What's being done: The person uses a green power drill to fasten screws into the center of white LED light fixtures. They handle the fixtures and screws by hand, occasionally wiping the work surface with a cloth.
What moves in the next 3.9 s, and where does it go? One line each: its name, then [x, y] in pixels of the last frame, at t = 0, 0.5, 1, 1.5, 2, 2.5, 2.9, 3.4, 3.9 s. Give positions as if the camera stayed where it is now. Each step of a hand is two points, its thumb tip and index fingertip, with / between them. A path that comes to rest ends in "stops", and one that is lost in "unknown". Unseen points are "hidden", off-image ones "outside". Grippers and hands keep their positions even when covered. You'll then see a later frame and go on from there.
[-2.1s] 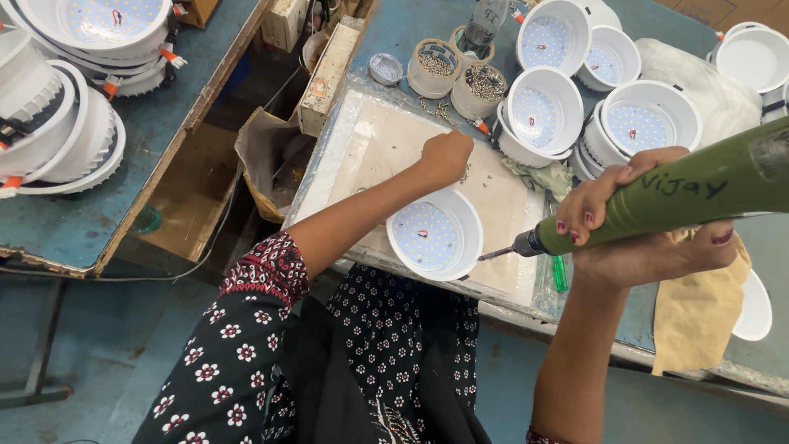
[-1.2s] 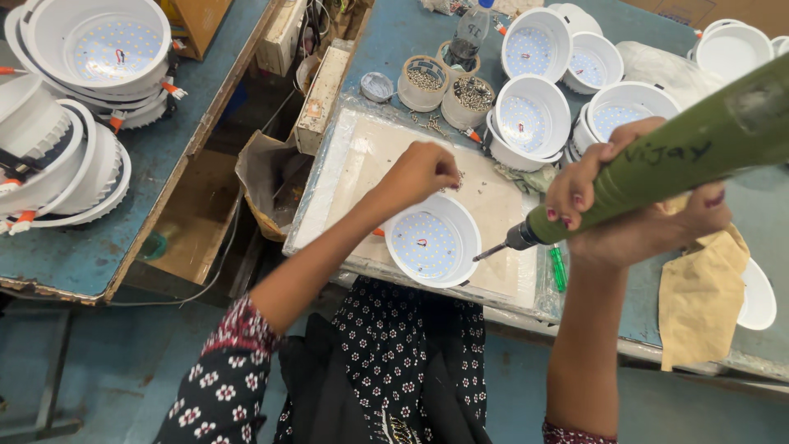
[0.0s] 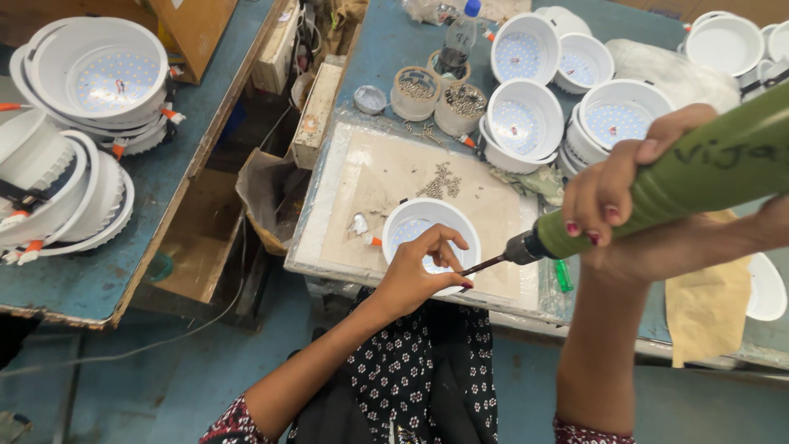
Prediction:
green power drill: [678, 175] [725, 137] [720, 137] [671, 135] [665, 139] [631, 128] [619, 168] [576, 181] [565, 180]
white round LED light fixture: [429, 242] [429, 242] [429, 242] [429, 242] [429, 242] [434, 251] [430, 260] [433, 256] [434, 255]
left hand: [468, 283]/[462, 250] [458, 278]/[449, 245] [461, 273]/[450, 247] [396, 249]/[369, 227] [378, 248]/[381, 253] [403, 254]/[394, 225] [395, 238]/[401, 220] [398, 235]/[409, 217] [398, 238]/[409, 220]
right hand: outside/[653, 172] outside/[638, 151] outside/[623, 154] [744, 193]/[597, 157] [736, 182]/[600, 164] [702, 170]/[583, 146] [700, 203]/[590, 171] [663, 211]/[554, 177] [631, 197]/[547, 179]

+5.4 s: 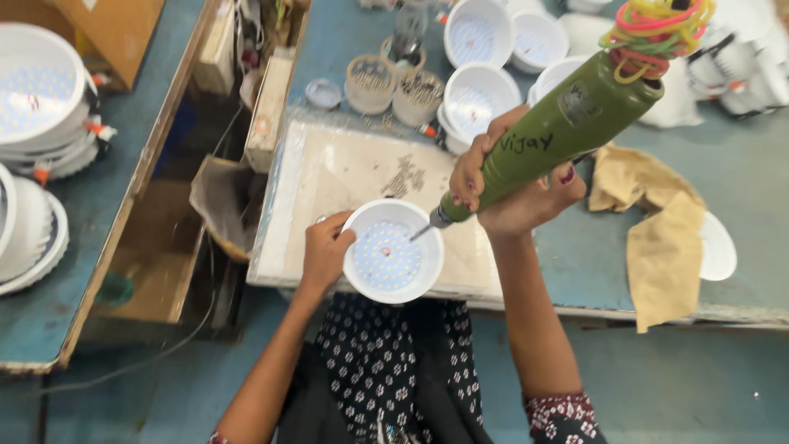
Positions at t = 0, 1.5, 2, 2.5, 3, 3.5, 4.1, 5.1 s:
green power drill: [542, 136] [573, 172] [531, 169] [525, 176] [504, 173] [483, 178] [494, 209] [457, 138]
white round LED light fixture: [392, 250] [389, 232] stops
left hand: [350, 233]/[360, 216] [348, 224]/[354, 204] [351, 224]/[359, 203] [353, 224]/[361, 202] [354, 221]/[361, 202] stops
right hand: [574, 168]/[496, 150] [519, 191]/[530, 167] [480, 190]/[492, 174] [465, 187]/[481, 178] [442, 197]/[458, 180] [426, 188]/[441, 181] [412, 204]/[441, 191] [407, 135]/[419, 139]

